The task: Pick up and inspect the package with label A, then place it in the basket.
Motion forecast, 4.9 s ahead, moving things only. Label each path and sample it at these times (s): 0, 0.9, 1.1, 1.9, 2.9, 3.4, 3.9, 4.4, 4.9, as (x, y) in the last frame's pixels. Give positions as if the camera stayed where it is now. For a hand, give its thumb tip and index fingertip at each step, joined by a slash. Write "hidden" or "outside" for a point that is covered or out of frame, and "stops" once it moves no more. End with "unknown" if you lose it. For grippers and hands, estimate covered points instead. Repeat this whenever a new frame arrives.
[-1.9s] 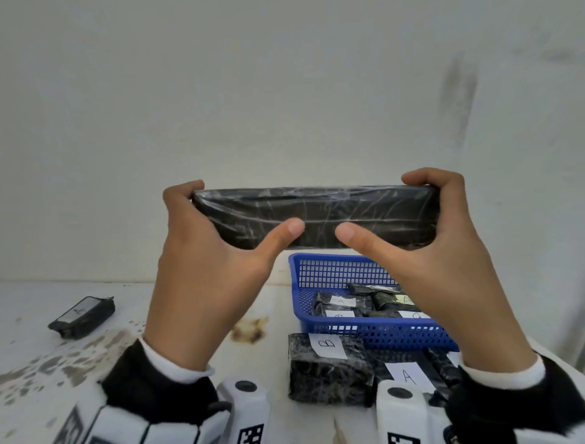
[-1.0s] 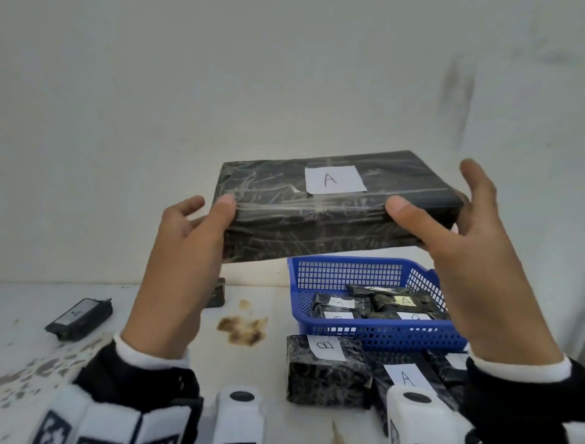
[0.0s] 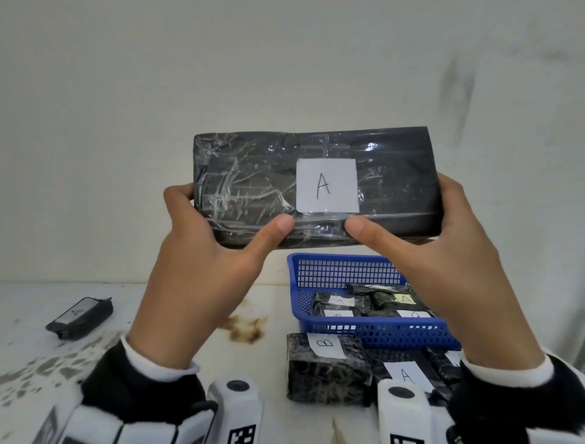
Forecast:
large black wrapped package labeled A: (316, 187) (320, 194) (319, 198) (322, 220) (312, 237) (313, 241) (324, 249) (330, 229) (331, 222)
left hand: (289, 213)/(218, 187) (242, 192)/(225, 175) (209, 188)/(223, 185) (231, 185)/(222, 184) (299, 208)/(215, 200) (229, 183)/(204, 202) (283, 198)/(218, 204) (263, 182)/(222, 180) (232, 191)/(240, 174)
right hand: (359, 217)/(408, 160) (398, 191)/(413, 186) (417, 182)/(414, 197) (420, 176)/(430, 139) (355, 206)/(415, 160) (404, 181)/(406, 178) (359, 206)/(413, 174) (401, 179)/(434, 153) (431, 178)/(426, 173)

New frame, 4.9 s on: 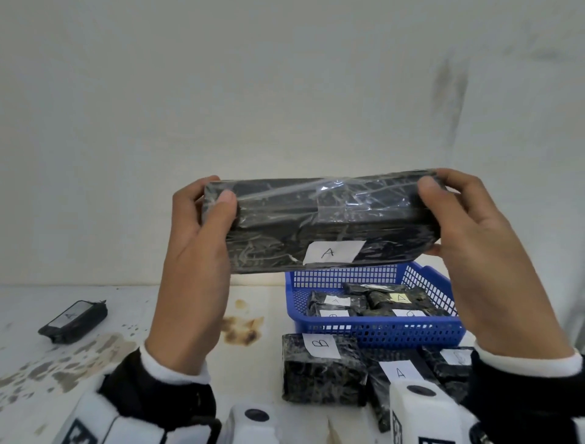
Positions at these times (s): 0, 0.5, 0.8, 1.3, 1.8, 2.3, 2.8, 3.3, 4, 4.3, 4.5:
large black wrapped package labeled A: (323, 222) (339, 232) (314, 244) (330, 262) (309, 249) (308, 237) (308, 235) (307, 246) (310, 209) (300, 198) (303, 198)
left hand: (224, 192)/(231, 175) (291, 247)/(250, 179) (275, 259)/(254, 185) (298, 242)/(264, 204) (316, 274)/(281, 196) (297, 231)/(288, 185) (284, 217)/(278, 198) (267, 198)/(297, 243) (317, 270)/(272, 190) (304, 256)/(258, 187) (304, 239)/(256, 190)
right hand: (422, 178)/(417, 173) (386, 197)/(408, 183) (345, 231)/(330, 202) (366, 219)/(333, 206) (343, 228)/(327, 181) (344, 241)/(333, 215) (354, 220)/(345, 233) (317, 245)/(332, 217) (325, 258)/(344, 184) (315, 255)/(335, 179) (322, 245)/(335, 183)

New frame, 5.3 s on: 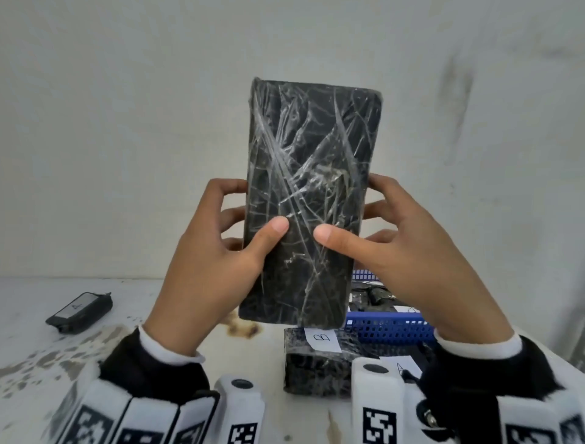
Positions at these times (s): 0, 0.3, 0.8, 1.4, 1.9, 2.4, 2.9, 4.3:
large black wrapped package labeled A: (307, 201) (299, 203) (295, 223) (292, 243) (293, 251) (300, 237) (300, 221) (300, 193)
left hand: (296, 216)/(267, 185) (285, 209)/(250, 159) (279, 204)/(259, 170) (283, 208)/(253, 209) (281, 202)/(264, 173) (274, 177)/(266, 194) (297, 210)/(280, 191) (299, 258)/(268, 166)
right hand: (318, 223)/(341, 172) (308, 216)/(329, 171) (311, 213)/(327, 190) (311, 218)/(331, 168) (323, 204)/(328, 175) (347, 188)/(329, 190) (313, 218)/(324, 179) (323, 264)/(353, 155)

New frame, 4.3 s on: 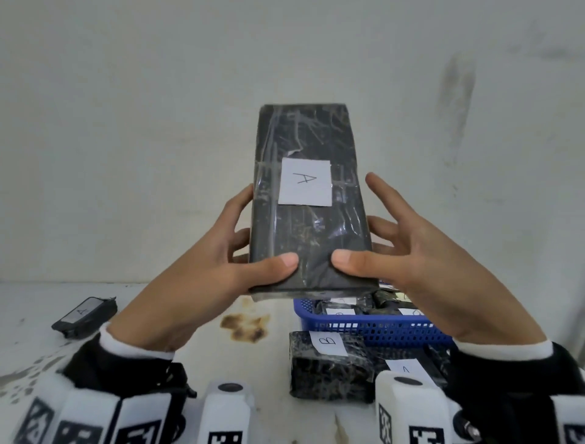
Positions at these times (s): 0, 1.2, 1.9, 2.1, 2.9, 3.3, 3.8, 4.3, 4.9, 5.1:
large black wrapped package labeled A: (307, 197) (314, 196) (306, 204) (313, 207) (308, 238) (306, 254) (305, 245) (312, 244) (307, 230) (293, 226)
left hand: (308, 262)/(275, 171) (307, 229)/(273, 197) (296, 218)/(260, 172) (304, 217)/(273, 165) (297, 205)/(262, 205) (294, 199)/(274, 169) (298, 204)/(267, 177) (302, 193)/(280, 169) (349, 267)/(288, 203) (315, 258)/(255, 209)
right hand: (332, 268)/(358, 159) (344, 224)/(358, 164) (333, 216)/(361, 180) (339, 216)/(369, 194) (337, 206)/(359, 217) (331, 202)/(362, 157) (339, 207)/(348, 179) (369, 176)/(350, 185) (337, 199)/(343, 200) (363, 188)/(358, 169)

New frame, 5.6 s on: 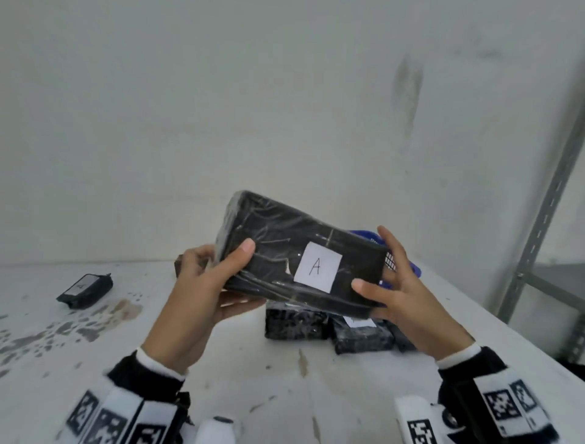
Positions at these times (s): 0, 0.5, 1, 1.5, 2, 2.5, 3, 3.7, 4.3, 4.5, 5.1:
large black wrapped package labeled A: (302, 256) (336, 383) (346, 379) (305, 362) stops
small black wrapped package labeled A: (86, 290) (86, 290) (86, 290) (86, 290) (88, 285) (136, 234) (250, 198) (270, 201) (266, 207) (268, 207) (264, 202)
left hand: (254, 245)/(233, 240) (281, 366)/(264, 395) (285, 372)/(256, 341) (149, 301)/(151, 318) (102, 285)/(68, 300) (136, 250)/(130, 229) (230, 204)/(234, 173) (251, 207)/(258, 181) (256, 204)/(261, 190) (258, 197)/(262, 194) (257, 207)/(248, 170)
right hand: (353, 285)/(373, 227) (388, 369)/(392, 358) (391, 360)/(398, 346) (209, 302)/(219, 299) (159, 320)/(170, 310) (170, 242)/(180, 227) (283, 201)/(272, 178) (285, 206)/(287, 180) (273, 210)/(277, 194) (279, 203)/(279, 194) (277, 206)/(276, 175)

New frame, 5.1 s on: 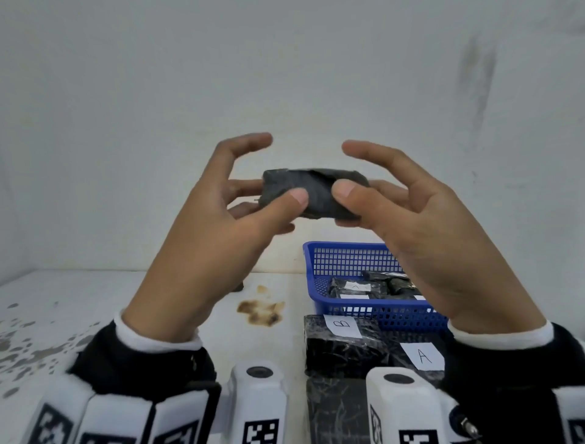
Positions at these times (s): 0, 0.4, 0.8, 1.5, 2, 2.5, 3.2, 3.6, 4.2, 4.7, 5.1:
small black wrapped package labeled A: (314, 193) (312, 199) (314, 198) (319, 196) (315, 200) (315, 185) (320, 197) (315, 187) (315, 198) (318, 194) (321, 213)
left hand: (309, 195)/(294, 147) (296, 184)/(311, 172) (302, 201)/(308, 159) (307, 191)/(311, 159) (308, 181)/(302, 165) (297, 173)/(300, 159) (307, 178)/(313, 181) (296, 187)/(298, 164) (296, 162)/(297, 188) (299, 186)/(307, 175) (334, 200)/(326, 182)
right hand: (335, 196)/(332, 155) (343, 194)/(326, 173) (331, 191)/(327, 165) (342, 187)/(335, 156) (335, 190)/(329, 171) (338, 187)/(327, 164) (329, 195)/(326, 183) (335, 188)/(329, 156) (336, 185)/(323, 177) (342, 191)/(329, 169) (333, 207)/(328, 190)

